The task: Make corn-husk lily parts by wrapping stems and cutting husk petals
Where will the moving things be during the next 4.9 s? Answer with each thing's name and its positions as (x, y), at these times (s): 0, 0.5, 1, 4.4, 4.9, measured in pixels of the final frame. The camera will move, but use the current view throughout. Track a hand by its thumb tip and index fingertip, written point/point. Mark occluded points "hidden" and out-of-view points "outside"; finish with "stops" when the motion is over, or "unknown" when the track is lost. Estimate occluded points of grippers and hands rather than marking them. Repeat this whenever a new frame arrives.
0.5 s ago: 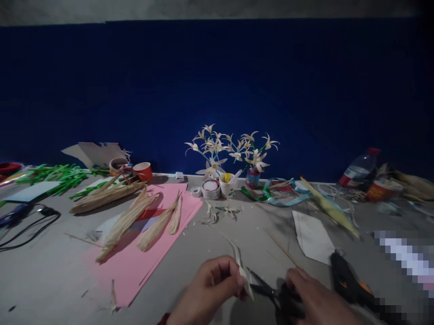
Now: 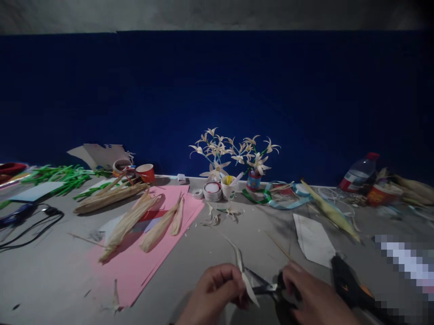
small pale corn-husk petal: (249, 288) (247, 295) (250, 294) (260, 282) (264, 283)
left hand: (249, 281)/(245, 293) (250, 285)/(243, 300) (250, 282)/(243, 300) (240, 282)/(245, 290) (246, 286)/(252, 283)
right hand: (304, 306)/(290, 296) (305, 309)/(291, 302) (272, 304)/(271, 298) unknown

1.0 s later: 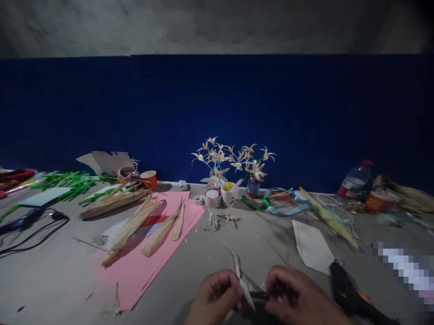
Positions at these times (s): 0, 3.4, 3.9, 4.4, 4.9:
small pale corn-husk petal: (247, 293) (256, 282) (260, 283) (261, 288) (261, 289)
left hand: (247, 282)/(241, 301) (238, 282)/(242, 290) (243, 286)/(249, 283) (247, 289)/(257, 302) (241, 295)/(249, 308)

